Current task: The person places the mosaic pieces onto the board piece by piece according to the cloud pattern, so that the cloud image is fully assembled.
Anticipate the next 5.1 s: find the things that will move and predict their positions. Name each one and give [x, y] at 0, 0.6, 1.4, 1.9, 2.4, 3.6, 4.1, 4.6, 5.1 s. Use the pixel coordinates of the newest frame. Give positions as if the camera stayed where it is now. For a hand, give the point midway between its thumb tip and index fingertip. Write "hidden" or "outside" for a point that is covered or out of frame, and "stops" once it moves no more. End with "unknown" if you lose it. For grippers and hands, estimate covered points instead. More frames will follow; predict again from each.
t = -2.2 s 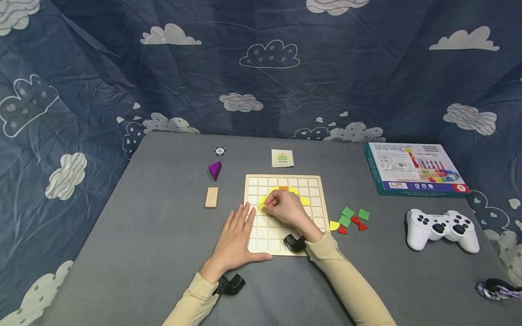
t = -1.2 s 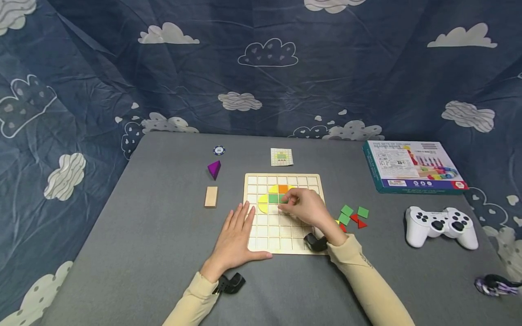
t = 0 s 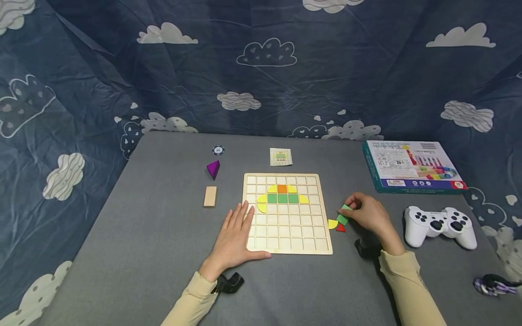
green square tile: [346, 209] [313, 207] [272, 208] stops
green square tile: [343, 219] [343, 219] [343, 219] [343, 219] [343, 219] [344, 216] [338, 211] [297, 207] [283, 208]
right hand: [349, 208] [320, 208] [281, 206] [282, 206] [297, 205] [347, 215] [342, 209] [305, 206] [292, 206]

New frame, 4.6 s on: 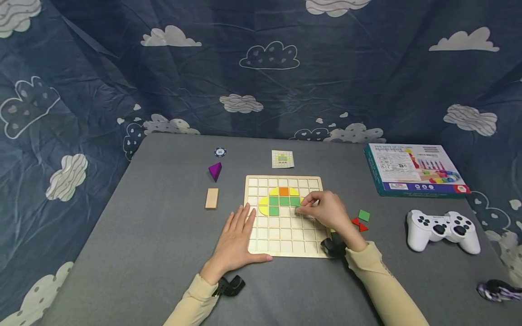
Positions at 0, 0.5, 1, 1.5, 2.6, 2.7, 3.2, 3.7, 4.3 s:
green square tile: [299, 209] [284, 211] stops
green square tile: [364, 216] [364, 216] [364, 216] [364, 216] [364, 215] [365, 215] [353, 209] [305, 211] [296, 212]
right hand: [307, 208] [294, 208] [294, 208] [311, 210] [370, 215] [371, 215] [358, 210] [316, 210] [305, 208]

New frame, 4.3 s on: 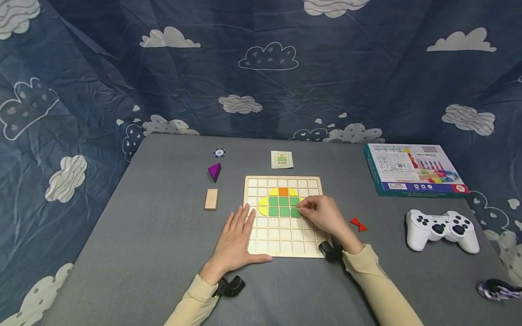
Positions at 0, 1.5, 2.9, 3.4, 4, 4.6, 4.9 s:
yellow quarter-circle tile: hidden [333, 227] [322, 215] [307, 213] [306, 213] stops
right hand: [305, 209] [339, 222] [330, 215] [316, 210] [316, 210] [311, 212] [310, 212]

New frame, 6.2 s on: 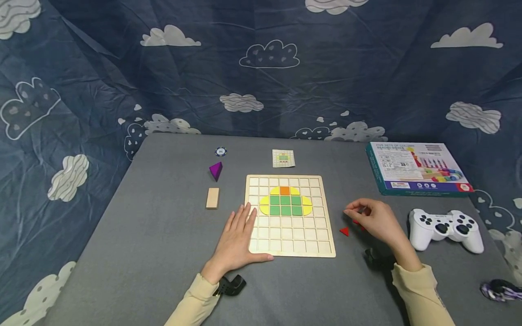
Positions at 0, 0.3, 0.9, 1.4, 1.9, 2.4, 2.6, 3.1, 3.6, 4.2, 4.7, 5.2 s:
red triangle tile: [345, 231] [344, 232] [346, 230] [345, 231] [315, 219] [280, 217] [276, 220] stops
right hand: [350, 210] [352, 226] [350, 231] [350, 232] [322, 221] [287, 218] [282, 221] [283, 220] [295, 219] [357, 212] [362, 219] [361, 219]

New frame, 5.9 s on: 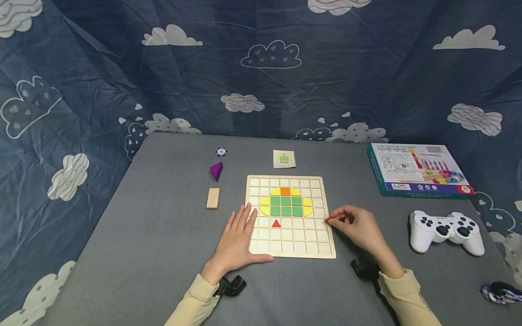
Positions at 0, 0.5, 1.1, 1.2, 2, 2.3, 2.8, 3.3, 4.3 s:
red triangle tile: [329, 219] [296, 223] [288, 225] stops
right hand: [337, 219] [302, 223] [294, 221] [294, 221] [312, 219] [343, 215] [369, 225] [368, 228] [363, 226]

